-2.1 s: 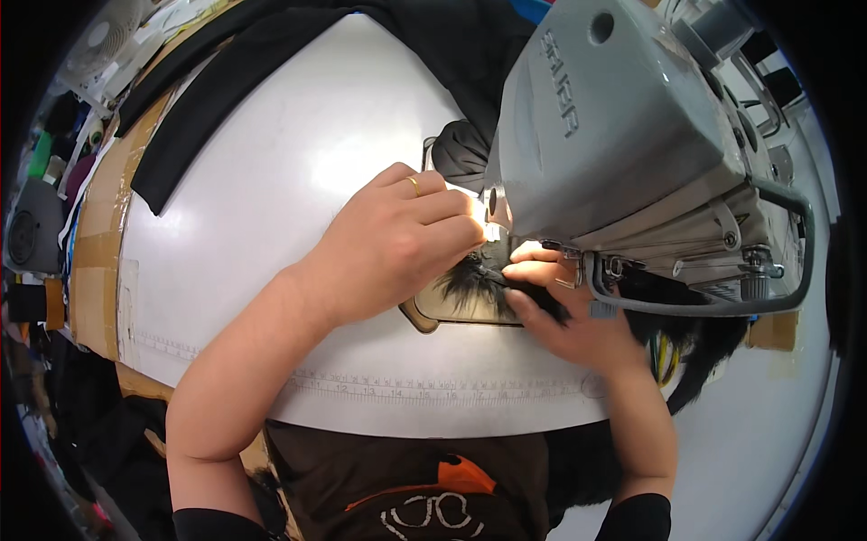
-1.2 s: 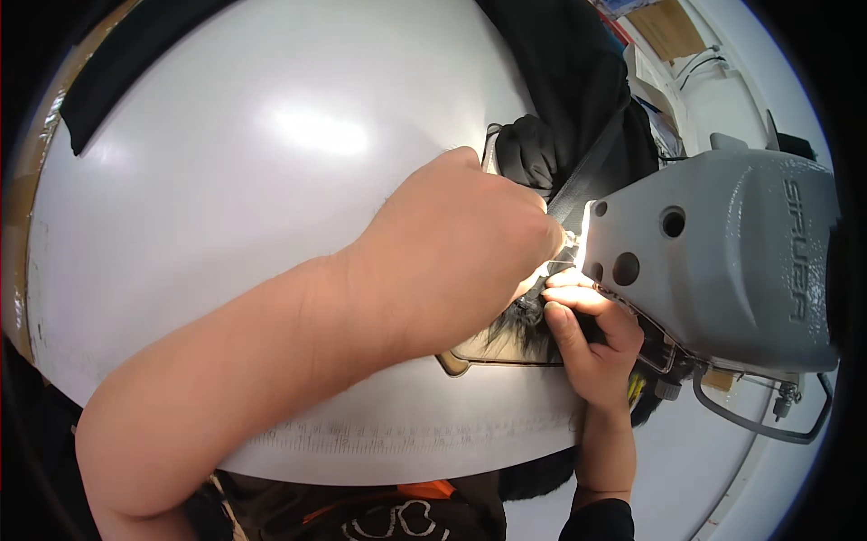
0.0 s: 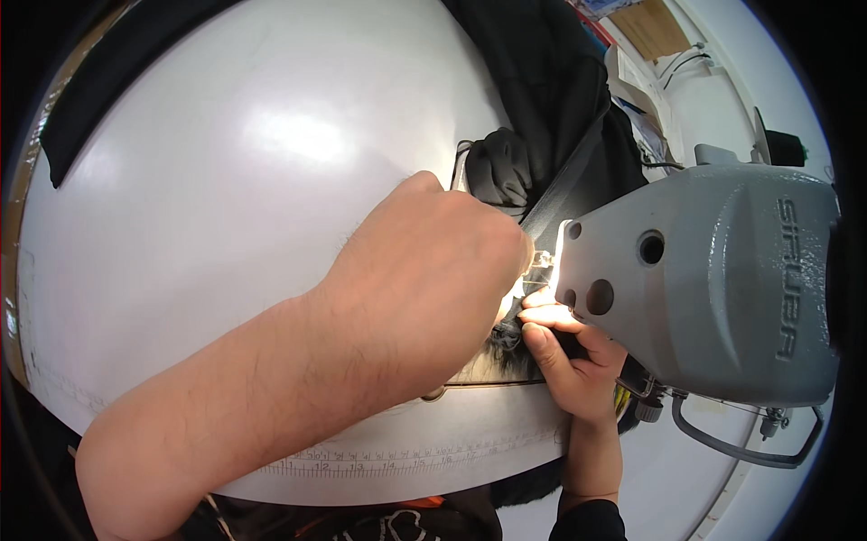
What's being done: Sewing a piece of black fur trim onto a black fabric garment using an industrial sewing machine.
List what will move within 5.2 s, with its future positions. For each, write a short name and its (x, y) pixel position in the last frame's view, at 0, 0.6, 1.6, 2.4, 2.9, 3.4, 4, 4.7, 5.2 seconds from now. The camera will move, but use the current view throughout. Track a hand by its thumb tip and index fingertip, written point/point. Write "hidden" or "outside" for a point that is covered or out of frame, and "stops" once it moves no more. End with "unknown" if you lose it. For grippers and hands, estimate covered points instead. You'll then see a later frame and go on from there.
black fur-trimmed jacket: (549, 115) (550, 117) (543, 72) (519, 29) (523, 34) (531, 36) (526, 35) (325, 33) (179, 62)
left hand: (465, 279)/(447, 283) (478, 282)/(460, 289) (462, 377)/(490, 365) (461, 316)/(481, 297) (412, 321)/(455, 309) (444, 307)/(486, 308) (450, 294)/(477, 284) (121, 50)/(118, 55) (206, 122)/(202, 61)
right hand: (531, 323)/(535, 312) (541, 290)/(547, 272) (500, 342)/(503, 310) (491, 334)/(489, 296) (488, 346)/(488, 320) (481, 336)/(489, 301) (506, 335)/(488, 299) (575, 263)/(580, 224) (543, 289)/(547, 260)

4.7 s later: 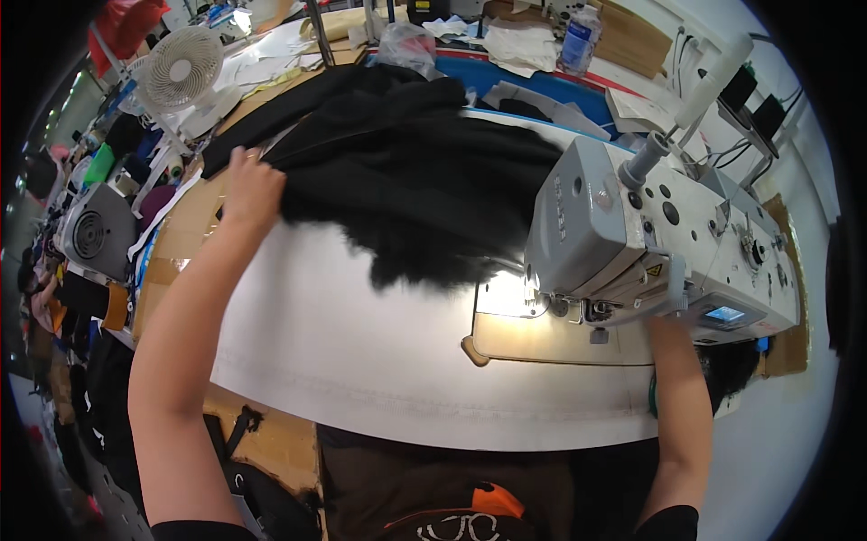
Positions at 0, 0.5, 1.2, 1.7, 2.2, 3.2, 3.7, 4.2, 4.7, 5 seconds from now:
black fur-trimmed jacket: (400, 169) (329, 204) (304, 210) (306, 205) (297, 211) (289, 225) (320, 248) (324, 247) (388, 292) (388, 282)
green and yellow handled scissors: (653, 385) (653, 385) (653, 385) (653, 385) (665, 361) (542, 405) (634, 332) stops
left hand: (268, 184)/(265, 187) (351, 233)/(340, 203) (223, 197)/(226, 191) (210, 191)/(209, 185) (215, 221)/(213, 217) (217, 233)/(215, 226) (289, 283)/(279, 269) (279, 283)/(269, 277) (331, 302)/(325, 251) (387, 340)/(375, 289)
right hand: (614, 287)/(609, 255) (589, 313)/(590, 291) (446, 327)/(456, 284) (574, 400)/(581, 370) (668, 397)/(682, 353) (548, 416)/(546, 384) (637, 356)/(643, 327) (466, 317)/(470, 284) (518, 411)/(521, 395) (509, 421)/(516, 398)

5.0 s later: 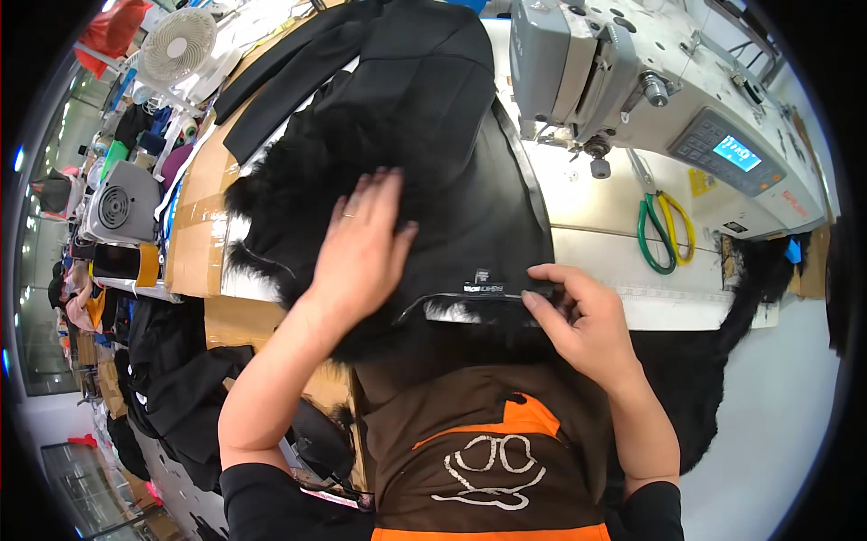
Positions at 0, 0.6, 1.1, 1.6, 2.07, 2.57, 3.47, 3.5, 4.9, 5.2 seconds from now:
black fur-trimmed jacket: (393, 162) (381, 157) (381, 163) (379, 138) (376, 147) (368, 151) (368, 156) (368, 156) (368, 156) (376, 158)
left hand: (401, 223)/(383, 174) (422, 230)/(435, 196) (459, 289)/(477, 266) (455, 277)/(456, 258) (444, 257)/(448, 252) (445, 254)/(450, 249) (445, 259)/(453, 253) (447, 260)/(456, 253) (447, 255)/(452, 250) (472, 281)/(469, 250)
right hand: (532, 298)/(536, 272) (518, 307)/(516, 280) (524, 299)/(525, 271) (470, 261)/(471, 247) (475, 256)/(472, 242) (479, 257)/(471, 234) (477, 238)/(476, 229) (477, 240)/(475, 232) (482, 243)/(478, 234) (502, 251)/(493, 240)

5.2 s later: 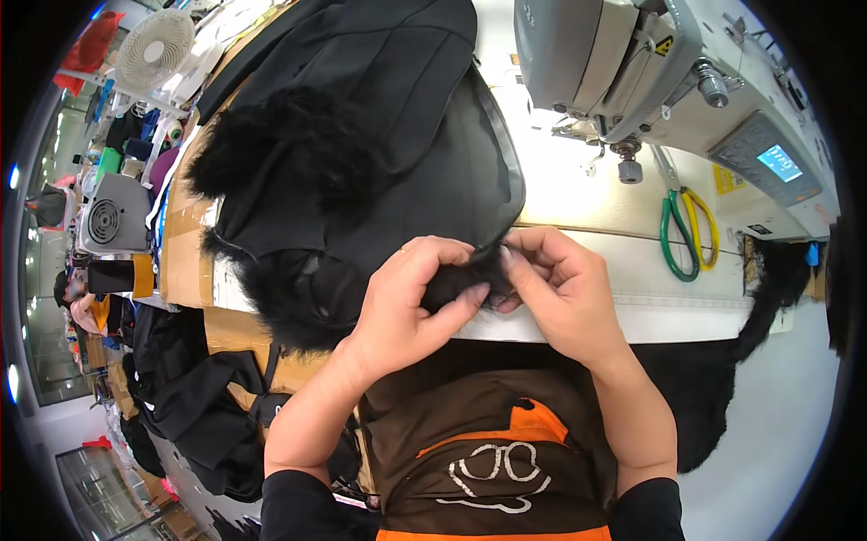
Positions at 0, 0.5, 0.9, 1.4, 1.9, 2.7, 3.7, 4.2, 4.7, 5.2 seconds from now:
black fur-trimmed jacket: (359, 156) (360, 169) (356, 159) (312, 126) (316, 131) (326, 136) (330, 139) (332, 143) (336, 143) (345, 141)
left hand: (474, 290)/(470, 257) (477, 309)/(498, 275) (459, 288)/(474, 253) (397, 204)/(397, 180) (421, 210)/(417, 187) (467, 238)/(453, 224) (455, 242)/(457, 228) (458, 259)/(456, 239) (455, 255)/(455, 236) (451, 256)/(451, 237)
right hand: (507, 257)/(496, 244) (558, 269)/(542, 260) (551, 287)/(551, 244) (558, 280)/(554, 250) (562, 275)/(553, 251) (496, 219)/(489, 216) (495, 208)/(491, 218) (489, 202)/(492, 214) (525, 162)/(495, 206) (517, 183)/(491, 217)

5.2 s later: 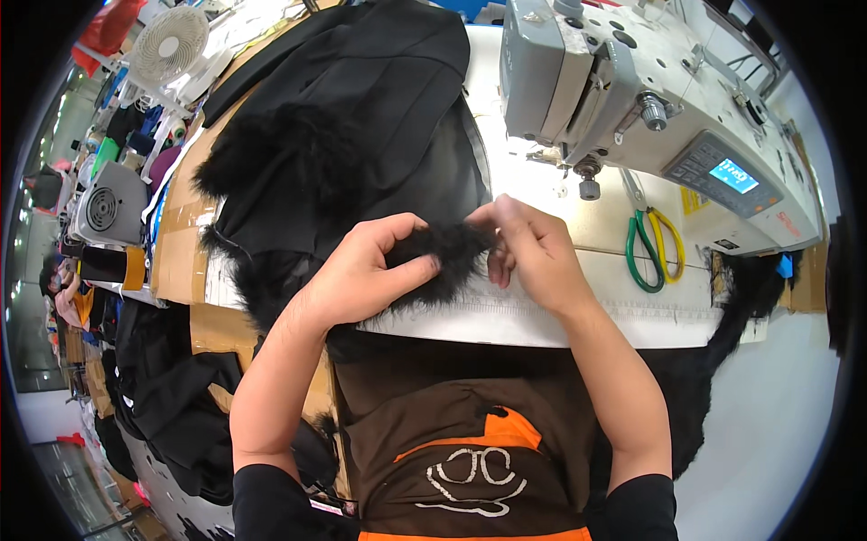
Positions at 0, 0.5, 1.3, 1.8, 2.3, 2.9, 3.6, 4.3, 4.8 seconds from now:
black fur-trimmed jacket: (345, 156) (343, 157) (359, 161) (360, 156) (376, 119) (381, 142) (378, 134) (351, 147) (355, 145)
left hand: (434, 265)/(434, 249) (435, 266)/(439, 250) (441, 306)/(467, 269) (476, 255)/(495, 220) (498, 186)/(509, 160) (478, 256)/(498, 233) (484, 249)/(491, 230) (465, 233)/(479, 222) (458, 229)/(472, 220)
right hand: (495, 201)/(472, 231) (506, 192)/(472, 232) (518, 265)/(500, 251) (520, 302)/(501, 267) (540, 254)/(528, 219) (536, 268)/(525, 232) (531, 269)/(533, 234) (597, 426)/(612, 414) (616, 422)/(621, 429)

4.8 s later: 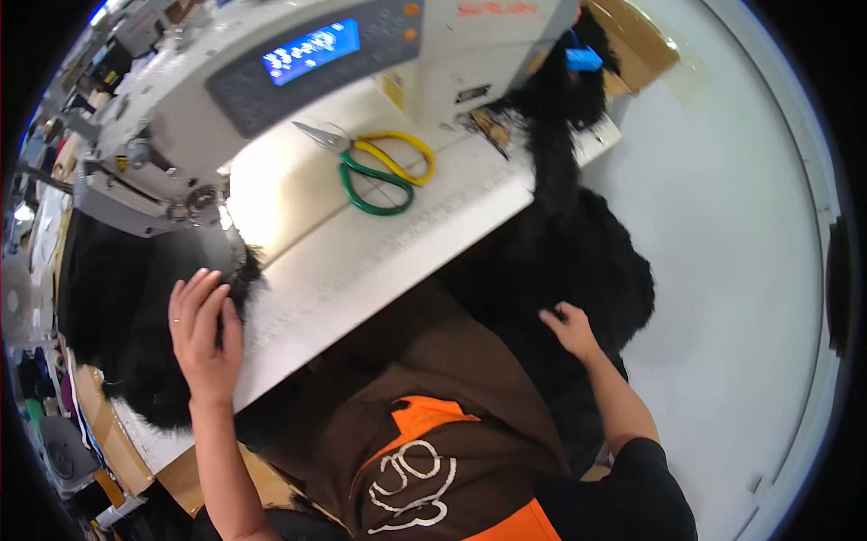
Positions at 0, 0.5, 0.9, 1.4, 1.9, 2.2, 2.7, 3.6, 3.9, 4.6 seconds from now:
long black fur strip: (558, 291) (552, 286) (428, 386) (221, 487) (317, 452) (354, 442) (372, 398) (281, 486) stops
left hand: (221, 302)/(222, 288) (279, 341)/(286, 320) (397, 420)/(406, 397) (132, 540)/outside (189, 496)/(181, 486) (353, 459)/(343, 442) (246, 454)/(241, 457) (380, 407)/(378, 396) (384, 406)/(392, 388) (388, 386)/(389, 377)
right hand: (542, 317)/(554, 318) (541, 293)/(549, 288) (436, 417)/(429, 401) (441, 356)/(448, 347) (383, 427)/(382, 416) (376, 448)/(374, 432) (526, 347)/(525, 342) (408, 379)/(388, 371) (415, 379)/(399, 369) (431, 344)/(419, 337)

